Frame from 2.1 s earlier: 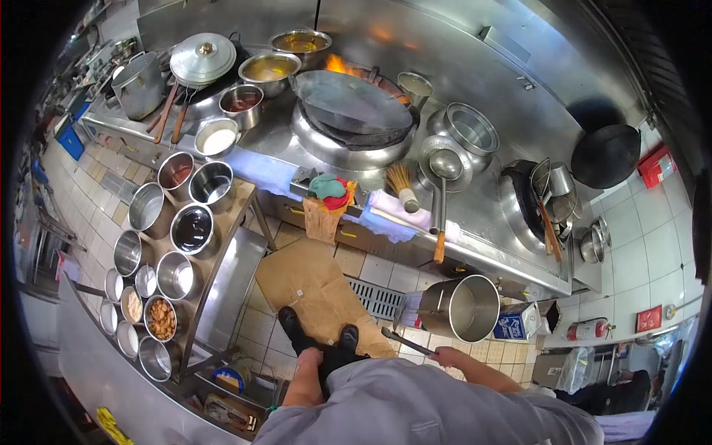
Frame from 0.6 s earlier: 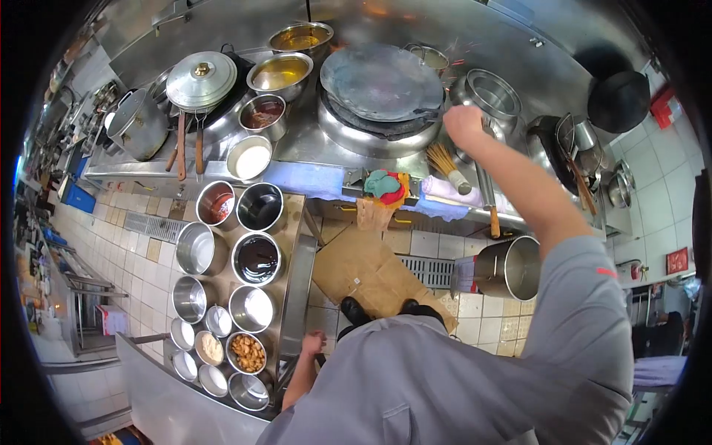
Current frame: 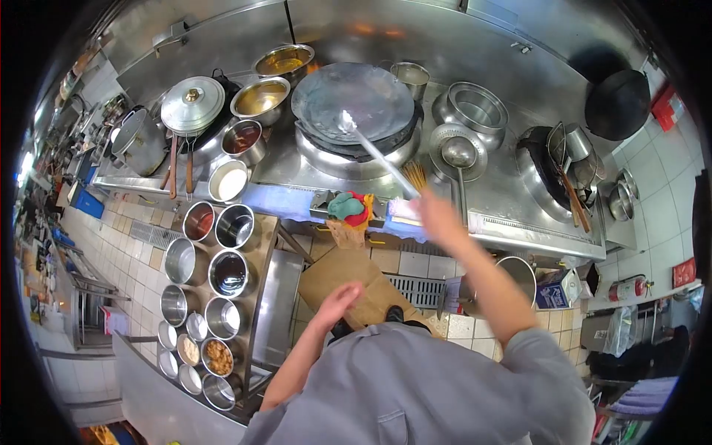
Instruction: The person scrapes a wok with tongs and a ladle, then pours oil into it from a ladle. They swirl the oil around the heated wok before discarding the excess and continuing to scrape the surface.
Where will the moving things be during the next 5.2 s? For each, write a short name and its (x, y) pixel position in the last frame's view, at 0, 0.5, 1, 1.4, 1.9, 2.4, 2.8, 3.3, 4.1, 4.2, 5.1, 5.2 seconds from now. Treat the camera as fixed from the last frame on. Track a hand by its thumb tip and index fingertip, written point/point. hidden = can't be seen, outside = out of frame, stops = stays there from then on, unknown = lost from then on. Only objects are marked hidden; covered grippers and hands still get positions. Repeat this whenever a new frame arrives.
metal tongs: (386, 165) (345, 211) (328, 174) (317, 166) (313, 159) (317, 156) (310, 153) (311, 152) (307, 151) (307, 150) (297, 151) (299, 152)
steel ladle with wooden grip: (461, 178) (468, 187) (416, 146) (375, 150) (398, 95) (405, 153) (410, 97) (416, 93) (410, 148) (410, 135) (384, 161) (390, 148)
left hand: (355, 285)/(359, 289) (352, 223)/(345, 231) (330, 184)/(317, 187) (317, 179)/(306, 182) (310, 173)/(300, 176) (315, 168)/(303, 172) (304, 162)/(294, 169) (307, 161)/(294, 166) (304, 158)/(291, 164) (305, 162)/(291, 164) (295, 159)/(284, 163) (296, 156)/(284, 159)
right hand: (416, 200)/(424, 199) (461, 237)/(473, 232) (424, 223)/(426, 230) (387, 199)/(392, 208) (429, 163)/(431, 154) (438, 180)/(438, 185) (439, 155)/(439, 152) (448, 139)/(448, 133) (439, 164)/(441, 157) (440, 158)/(441, 156) (420, 177)/(421, 164) (423, 181)/(422, 178)

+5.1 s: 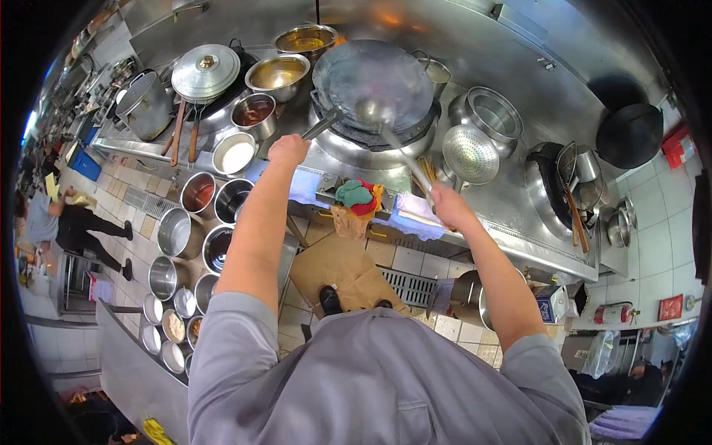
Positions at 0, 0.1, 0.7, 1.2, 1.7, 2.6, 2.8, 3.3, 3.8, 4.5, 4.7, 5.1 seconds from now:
steel ladle with wooden grip: (403, 154) (411, 141) (420, 103) (405, 132) (397, 132) (407, 109) (403, 128) (406, 110) (409, 118) (419, 114) (421, 99) (416, 108)
right hand: (438, 175)/(440, 162) (441, 179)/(440, 176) (444, 143)/(441, 134) (425, 152)/(422, 145) (431, 150)/(428, 157) (433, 131)/(429, 136) (432, 139)/(427, 135) (438, 126)/(435, 119) (434, 142)/(433, 130) (445, 138)/(442, 129) (445, 128)/(444, 116) (443, 133)/(441, 124)

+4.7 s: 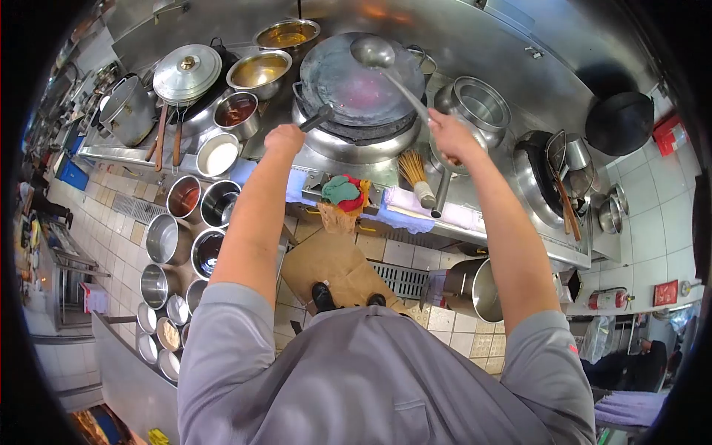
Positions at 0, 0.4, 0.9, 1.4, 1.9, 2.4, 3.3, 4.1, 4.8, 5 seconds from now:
large gray wok: (362, 79) (362, 79) (363, 79) (363, 79) (363, 79) (363, 79) (363, 79) (356, 92) stops
metal tongs: (308, 125) (306, 126) (289, 174) (328, 239) (318, 229) (324, 241) (395, 147) (408, 106) (363, 124) (339, 124)
steel ladle with wooden grip: (406, 91) (401, 100) (463, 133) (460, 194) (459, 204) stops
left hand: (305, 132)/(292, 132) (303, 133)/(288, 135) (279, 181)/(300, 192) (325, 237)/(343, 244) (354, 255)/(353, 254) (299, 312)/(292, 309) (283, 323)/(281, 318) unknown
right hand: (432, 121)/(430, 108) (429, 126)/(427, 116) (469, 204)/(477, 194) (455, 242)/(464, 233) (349, 281)/(347, 260) (339, 280)/(352, 275) (402, 172)/(421, 143) (435, 105)/(438, 107) (389, 139)/(393, 122) (357, 118)/(359, 116)

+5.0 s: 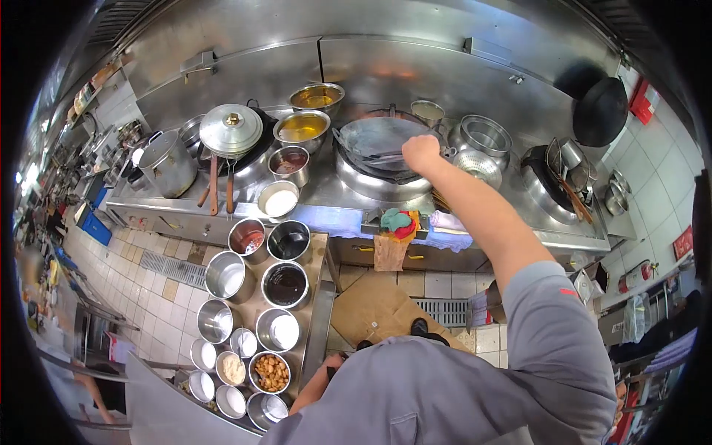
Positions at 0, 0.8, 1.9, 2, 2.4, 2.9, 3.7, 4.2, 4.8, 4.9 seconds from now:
metal tongs: (400, 157) (451, 144) (448, 318) (474, 336) (518, 362) (492, 334) (499, 337) stops
right hand: (414, 150)/(413, 150) (465, 146)/(465, 139) (461, 332)/(463, 331) (478, 345)/(478, 351) (514, 366)/(514, 377) (505, 343)/(508, 347) (507, 344)/(514, 345) stops

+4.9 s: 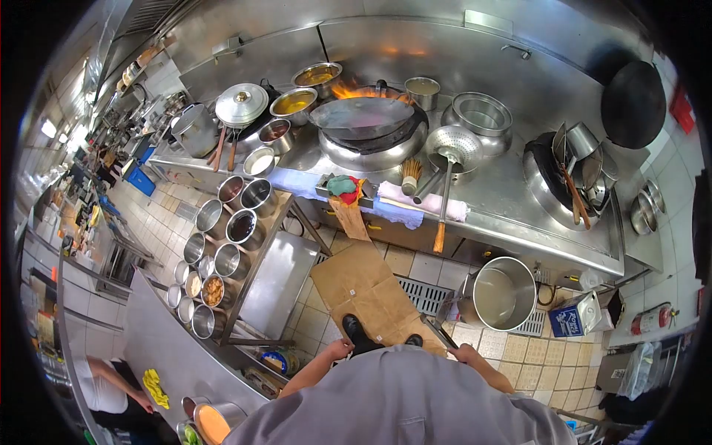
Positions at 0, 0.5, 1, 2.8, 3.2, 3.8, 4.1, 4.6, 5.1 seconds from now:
metal tongs: (442, 335) (441, 340) (441, 338) hidden hidden (318, 191) (325, 135) (320, 121) (308, 122)

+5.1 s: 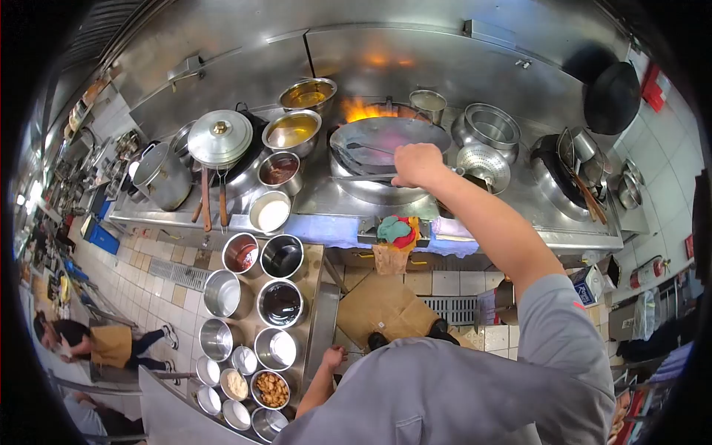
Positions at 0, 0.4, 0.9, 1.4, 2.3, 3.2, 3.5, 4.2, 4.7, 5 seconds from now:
metal tongs: (380, 165) (376, 165) (369, 167) (379, 172) (446, 158) (486, 345) (491, 334) (476, 333) (470, 341) (478, 347)
left hand: (343, 345)/(344, 345) (341, 354)/(340, 352) (341, 354)/(338, 352) (342, 355)/(340, 353) (343, 341)/(344, 340) (362, 309)/(364, 311) (391, 340)/(387, 341) (383, 360)/(380, 362) (385, 365)/(382, 367) (387, 355)/(385, 358)
right hand: (399, 179)/(409, 159) (395, 179)/(401, 166) (389, 180)/(397, 170) (398, 182)/(399, 180) (469, 162)/(471, 150) (482, 347)/(483, 358) (494, 341)/(495, 355) (481, 339)/(488, 351) (475, 345)/(483, 354) (482, 348)/(488, 358)

